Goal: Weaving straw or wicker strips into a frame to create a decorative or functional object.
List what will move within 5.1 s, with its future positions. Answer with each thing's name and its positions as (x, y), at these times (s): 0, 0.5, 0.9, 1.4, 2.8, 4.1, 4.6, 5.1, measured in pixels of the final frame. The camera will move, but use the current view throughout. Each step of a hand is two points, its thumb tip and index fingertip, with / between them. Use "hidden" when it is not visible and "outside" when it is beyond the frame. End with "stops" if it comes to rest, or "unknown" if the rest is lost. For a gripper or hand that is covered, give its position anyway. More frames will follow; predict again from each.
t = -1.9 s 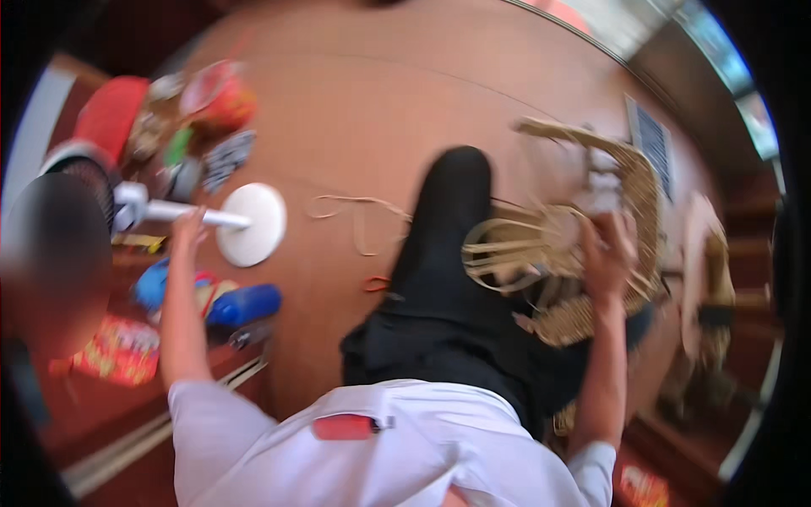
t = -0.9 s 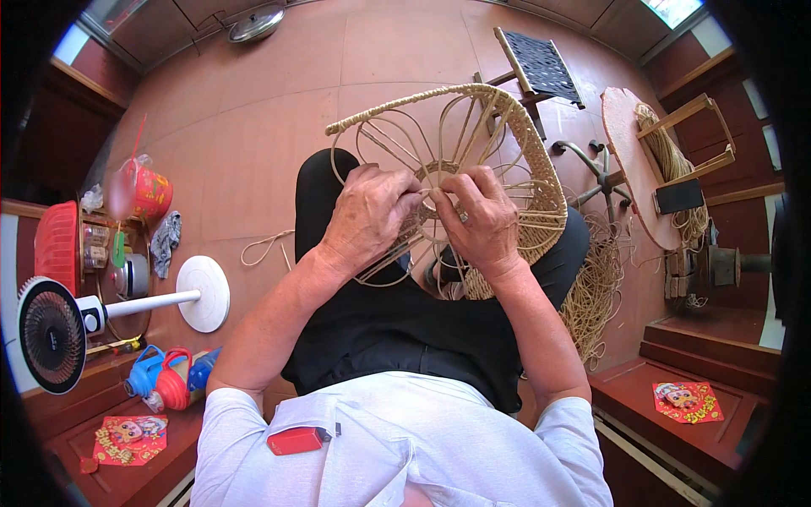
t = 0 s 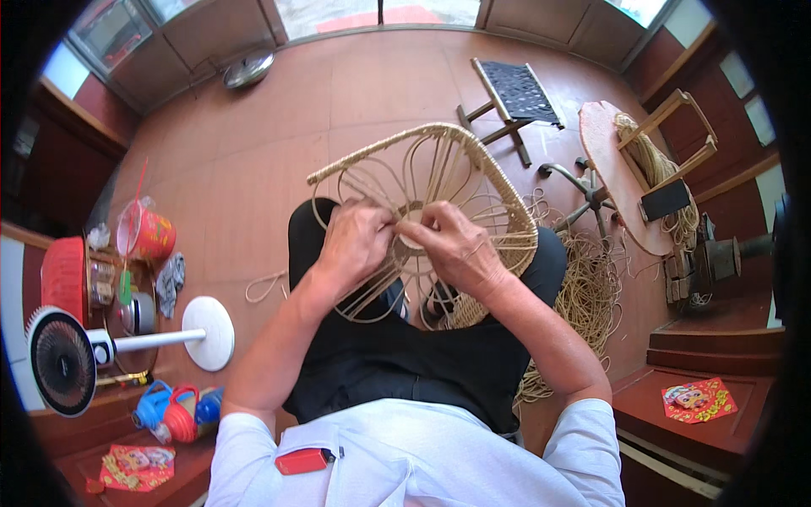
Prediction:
woven wicker basket frame: (431, 222) (436, 214) (434, 209) (436, 208) (442, 208) (440, 211) (439, 206) (448, 203)
long straw weaving cord: (266, 284) (267, 287) (268, 289) (267, 291) (303, 246) (349, 224) (314, 186) (271, 253)
left hand: (388, 225)/(390, 222) (383, 243)/(387, 238) (406, 242)/(389, 245) (397, 251)/(390, 245) (220, 317)/(207, 323) (297, 275)/(301, 252) (322, 248)/(338, 205) (428, 220)/(422, 168)
right hand: (432, 238)/(404, 224) (424, 245)/(395, 227) (421, 249)/(410, 226) (411, 236)/(390, 214) (435, 189)/(444, 189) (440, 176)/(453, 174) (436, 179)/(443, 178) (450, 197)/(448, 187)

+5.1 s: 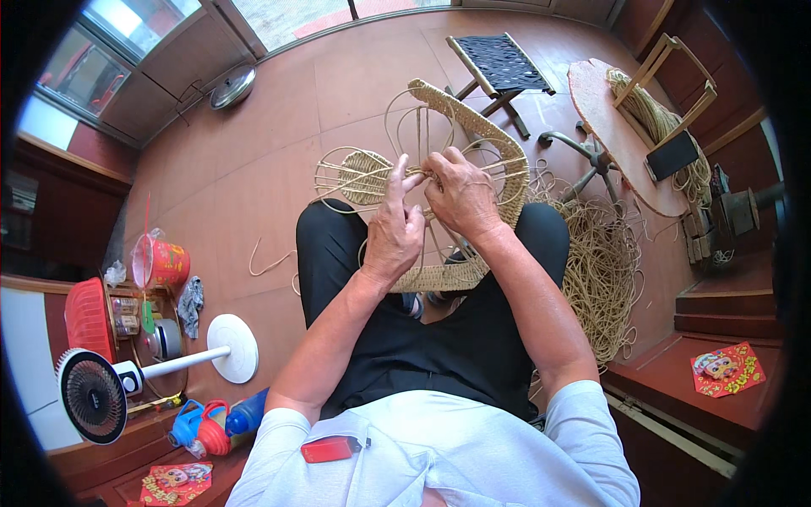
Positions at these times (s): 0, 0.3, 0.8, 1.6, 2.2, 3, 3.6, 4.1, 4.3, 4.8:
long straw weaving cord: (270, 264) (268, 264) (271, 265) (379, 226) (274, 270) (315, 234) (268, 315) (267, 312) stops
left hand: (415, 208)/(400, 157) (420, 207)/(418, 157) (421, 206)/(411, 161) (354, 283)/(341, 251) (181, 412)/(176, 415) (255, 275)/(254, 265) (417, 205)/(416, 159) (422, 205)/(407, 150) (430, 207)/(406, 160) (421, 194)/(416, 172)
right hand: (435, 181)/(431, 171) (433, 180)/(434, 167) (436, 178)/(432, 167) (422, 177)/(431, 168) (415, 168)/(426, 168) (424, 166)/(427, 165) (426, 178)/(430, 169) (431, 180)/(433, 170) (434, 178)/(434, 170) (442, 178)/(438, 168)

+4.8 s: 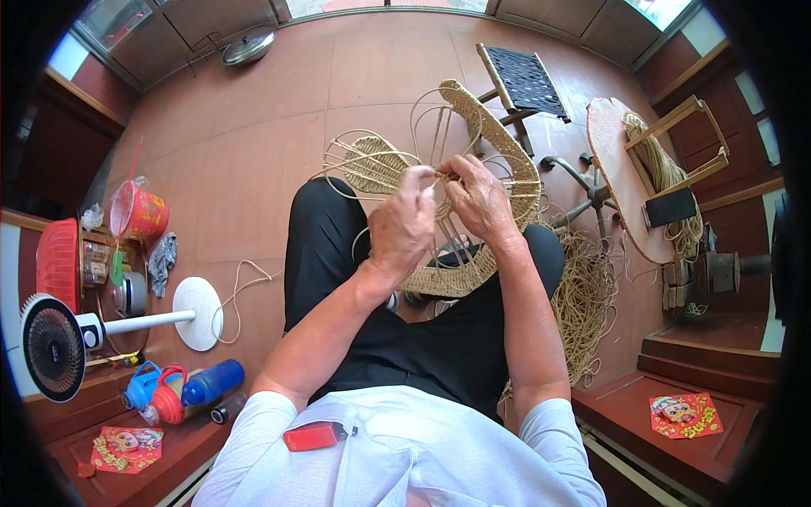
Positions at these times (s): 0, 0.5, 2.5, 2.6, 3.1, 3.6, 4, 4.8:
woven wicker basket frame: (446, 193) (435, 192) (433, 203) (432, 200) (432, 204) (431, 203) (432, 203) (428, 212)
long straw weaving cord: (238, 289) (410, 215) (375, 208) (366, 214) (261, 305) (269, 343) stops
left hand: (424, 193)/(423, 170) (402, 267)/(404, 231) (347, 236)/(354, 194) (369, 228)/(376, 190) (370, 246)/(363, 233) (419, 165)/(410, 157) (437, 105)/(429, 99) (440, 102)/(425, 96)
right hand: (448, 181)/(445, 170) (430, 181)/(436, 172) (418, 202)/(423, 201) (421, 202)/(425, 200) (426, 193)/(432, 191) (424, 200)/(431, 197) (422, 198)/(439, 194) (499, 143)/(506, 134)

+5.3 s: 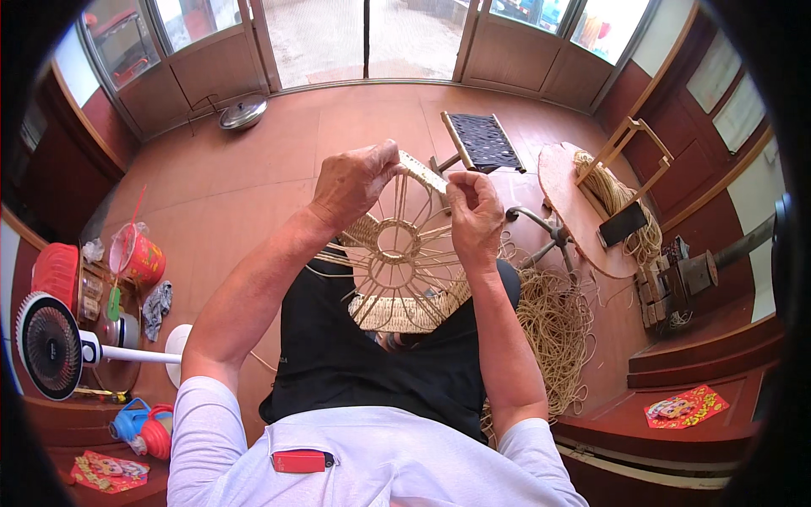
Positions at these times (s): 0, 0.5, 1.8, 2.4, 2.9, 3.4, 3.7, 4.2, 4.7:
woven wicker basket frame: (400, 250) (403, 250) (401, 252) (420, 239) (416, 238) (413, 236) (409, 235) stops
long straw weaving cord: (262, 361) (263, 362) (398, 223) (388, 231) (397, 232) (379, 249) (361, 194) stops
left hand: (403, 166)/(390, 162) (397, 167)/(389, 161) (402, 189)/(393, 183) (380, 207)/(372, 203) (395, 212)/(382, 206) (382, 200)/(375, 196) (346, 219)/(342, 216) (354, 240)/(355, 235) (398, 236)/(409, 205)
right hand: (451, 186)/(452, 180) (421, 188)/(424, 181) (406, 199)/(420, 200) (389, 258)/(409, 255) (396, 264)/(409, 245) (398, 265)/(405, 247) (399, 263)/(404, 246) (403, 260)/(407, 245) (405, 258)/(409, 246)

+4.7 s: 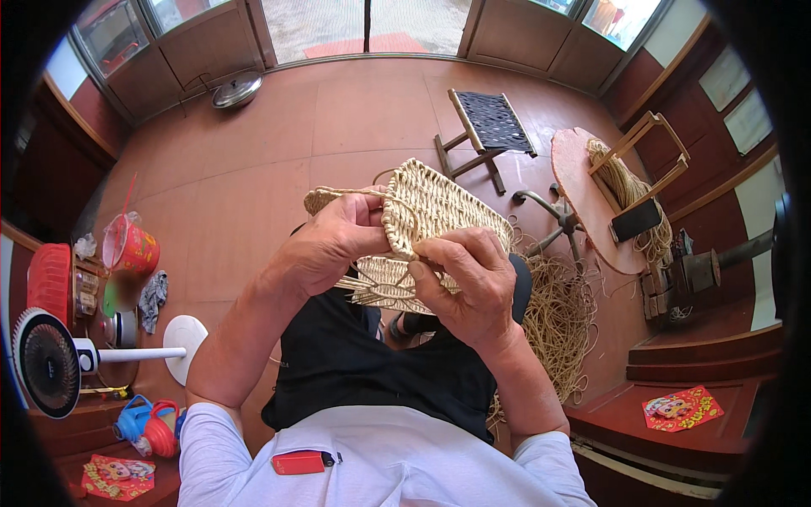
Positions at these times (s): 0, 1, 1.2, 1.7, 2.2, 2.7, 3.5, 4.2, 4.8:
long straw weaving cord: (370, 193) (366, 183) (373, 184) (374, 184) (377, 180) (383, 152) (274, 230) (283, 250) (398, 174)
left hand: (411, 238)/(421, 198) (401, 239)/(418, 201) (402, 233)/(420, 199) (392, 233)/(417, 218) (401, 214)/(415, 212) (389, 214)/(376, 221) (181, 301)/(177, 308) (163, 294)/(157, 288) (379, 203)/(394, 173)
right hand: (417, 262)/(423, 250) (416, 264)/(420, 247) (417, 260)/(422, 244) (417, 251)/(425, 244) (422, 227)/(430, 220) (427, 186)/(434, 180) (433, 163)/(441, 166) (433, 164)/(443, 169) (443, 167)/(448, 167)

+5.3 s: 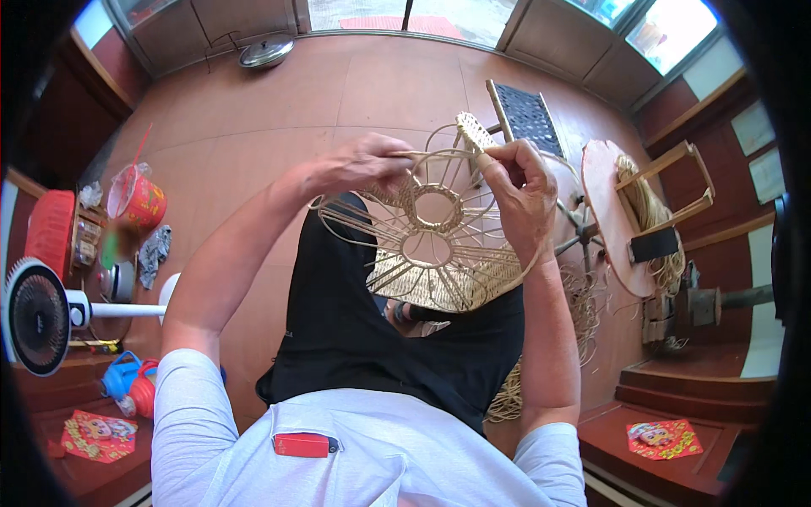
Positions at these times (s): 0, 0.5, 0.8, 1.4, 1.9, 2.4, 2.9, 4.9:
woven wicker basket frame: (437, 226) (438, 222) (441, 223) (440, 223) (451, 212) (442, 215) (443, 217) (456, 221)
long straw weaving cord: (431, 153) (325, 163) (429, 152) (458, 168) (438, 189) (427, 191) (425, 215) (291, 201)
left hand: (403, 166)/(409, 170) (275, 156)/(287, 132) (426, 194)/(441, 155) (445, 193)/(449, 188) (420, 217)/(427, 208) (412, 223)/(417, 218) (422, 264)/(421, 255) outside
right hand: (480, 158)/(484, 159) (471, 153)/(480, 157) (471, 154)/(478, 155) (480, 168)/(482, 158) (445, 267)/(449, 250) (408, 243)/(395, 236) (407, 313)/(398, 320) (459, 221)/(457, 209)

